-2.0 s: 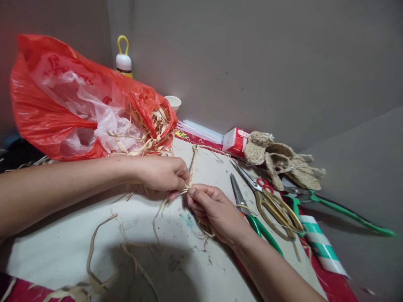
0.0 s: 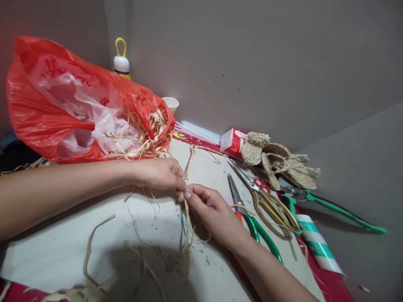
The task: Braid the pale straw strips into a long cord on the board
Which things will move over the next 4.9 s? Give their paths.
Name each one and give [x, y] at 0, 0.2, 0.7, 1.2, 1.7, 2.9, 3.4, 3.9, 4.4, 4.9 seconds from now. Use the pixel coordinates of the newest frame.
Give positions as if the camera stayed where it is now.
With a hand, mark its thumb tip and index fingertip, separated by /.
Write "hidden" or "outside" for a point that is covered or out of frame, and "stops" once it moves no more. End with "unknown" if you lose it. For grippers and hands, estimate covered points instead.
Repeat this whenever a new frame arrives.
braided pale straw cord: [187, 181] [185, 185] [187, 185] [191, 186] [192, 188] [192, 188] [188, 190] [187, 191] [192, 193] [188, 192]
pink hot glue gun: hidden hidden hidden hidden hidden hidden outside [342, 281] [308, 215] [301, 204]
left hand: [188, 191]/[180, 198] [187, 194]/[180, 200] [185, 196]/[180, 202] [195, 197]/[184, 203] [195, 197]/[189, 206] [199, 198]/[188, 205] [197, 203]/[183, 204] [200, 207]/[182, 205] [209, 211]/[185, 209] [197, 206]/[181, 206]
right hand: [182, 191]/[180, 203] [181, 196]/[178, 205] [185, 202]/[194, 221] [186, 211]/[186, 221] [172, 240]/[171, 250] [237, 225]/[235, 252] outside outside/[355, 289] [332, 234]/[323, 223] [311, 228]/[317, 220]

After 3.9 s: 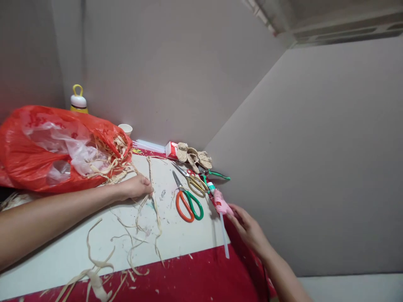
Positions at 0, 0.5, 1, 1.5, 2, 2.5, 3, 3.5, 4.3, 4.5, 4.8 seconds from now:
pink hot glue gun: [220, 205] [210, 183] stops
left hand: [159, 192]/[150, 196] [163, 191]/[152, 196] [159, 193]/[150, 197] [155, 193]/[153, 193] [158, 191]/[151, 197] [156, 189]/[154, 194] [153, 190]/[150, 194] [152, 193]/[154, 198] [151, 186]/[150, 190] [150, 182]/[151, 188] [151, 188]/[150, 195]
right hand: [230, 213]/[225, 207] [217, 188]/[215, 185] [213, 189]/[214, 184] [184, 202]/[182, 199] [165, 178]/[162, 180] [151, 184]/[156, 194] [152, 187]/[159, 194] [152, 190]/[157, 196] [152, 185]/[157, 193] [152, 184]/[153, 192] [150, 187]/[152, 196]

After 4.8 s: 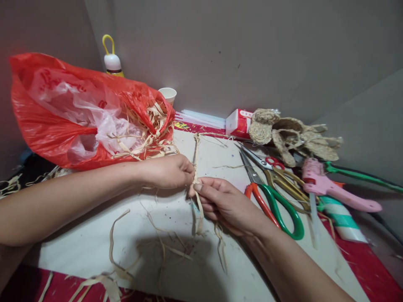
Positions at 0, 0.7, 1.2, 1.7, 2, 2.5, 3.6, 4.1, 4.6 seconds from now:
left hand: [193, 181]/[191, 192] [195, 184]/[189, 192] [192, 183]/[187, 190] [200, 186]/[195, 195] [207, 184]/[198, 192] [207, 181]/[201, 188] [199, 187]/[194, 195] [196, 195]/[198, 203] [192, 200]/[198, 196]
right hand: [192, 182]/[194, 195] [191, 186]/[193, 200] [197, 188]/[207, 204] [188, 196]/[185, 209] [192, 194]/[194, 212] unknown

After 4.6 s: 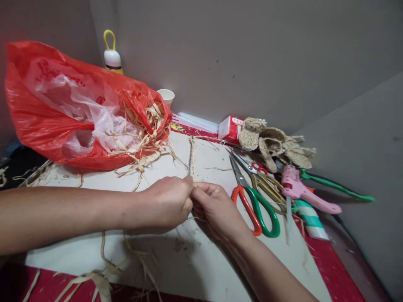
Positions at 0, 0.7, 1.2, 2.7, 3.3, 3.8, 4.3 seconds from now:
left hand: [185, 199]/[190, 195] [199, 185]/[191, 196] [188, 184]/[187, 195] [199, 188]/[193, 194] [197, 192]/[193, 195] [204, 190]/[194, 198] [203, 191]/[195, 196]
right hand: [187, 187]/[201, 203] [193, 182]/[197, 195] [191, 187]/[193, 201] unknown

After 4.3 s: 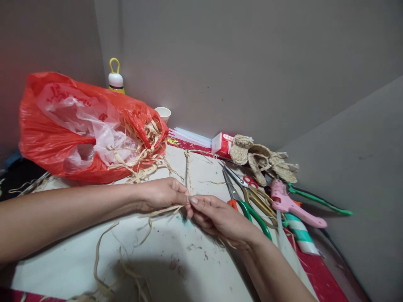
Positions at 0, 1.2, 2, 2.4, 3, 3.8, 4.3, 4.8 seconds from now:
left hand: [198, 206]/[190, 211] [180, 212]/[184, 214] [183, 204]/[172, 206] [162, 188]/[157, 188] [153, 111]/[156, 121] [190, 202]/[186, 209] [191, 203]/[180, 204] [196, 207]/[181, 203]
right hand: [189, 197]/[191, 214] [183, 201]/[197, 218] [186, 203]/[188, 213] [184, 204]/[184, 215] [182, 205]/[181, 216] [186, 204]/[185, 214] [186, 204]/[185, 215] [183, 209]/[186, 217]

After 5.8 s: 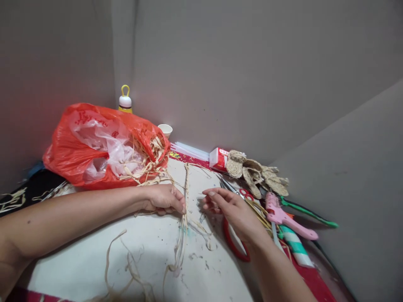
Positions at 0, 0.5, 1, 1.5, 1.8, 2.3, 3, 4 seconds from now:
single pale straw strip: hidden hidden hidden [154, 147] [159, 144] [197, 170] [238, 229] [195, 236]
left hand: [194, 217]/[183, 211] [186, 217]/[181, 213] [184, 219]/[178, 211] [185, 221]/[179, 215] [185, 222]/[180, 215] [185, 220]/[180, 215] stops
right hand: [205, 190]/[203, 195] [172, 171]/[175, 174] [154, 167]/[151, 162] [157, 145]/[158, 147] [161, 142]/[161, 148] [201, 165]/[200, 165] [231, 196]/[225, 198] [203, 228]/[198, 244]

